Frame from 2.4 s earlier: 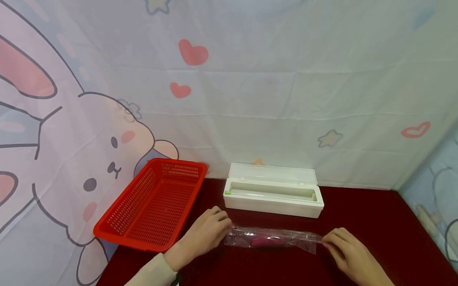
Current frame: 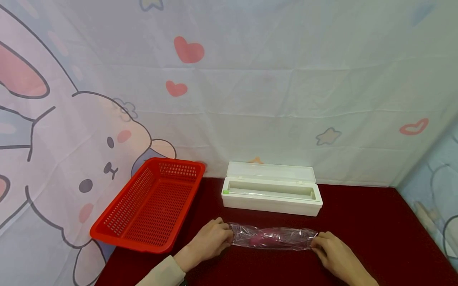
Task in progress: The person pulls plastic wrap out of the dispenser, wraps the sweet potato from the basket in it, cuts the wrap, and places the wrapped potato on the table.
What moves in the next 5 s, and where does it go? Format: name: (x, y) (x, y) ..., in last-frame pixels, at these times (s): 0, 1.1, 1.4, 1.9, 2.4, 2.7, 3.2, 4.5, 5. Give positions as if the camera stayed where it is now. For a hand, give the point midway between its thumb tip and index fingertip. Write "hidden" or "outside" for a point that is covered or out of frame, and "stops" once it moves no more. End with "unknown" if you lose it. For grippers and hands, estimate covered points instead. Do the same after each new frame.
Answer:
left hand: (227, 238) (230, 234) (233, 231) (239, 229) (244, 229) (249, 230) (254, 230) (254, 232) (250, 237)
right hand: (306, 243) (305, 241) (301, 236) (295, 233) (289, 232) (287, 231) (281, 231) (279, 232) (279, 236)

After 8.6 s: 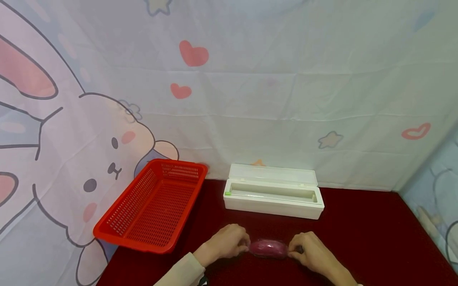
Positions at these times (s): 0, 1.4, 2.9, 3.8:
left hand: (245, 243) (247, 236) (249, 217) unknown
right hand: (283, 248) (285, 244) (290, 225) unknown

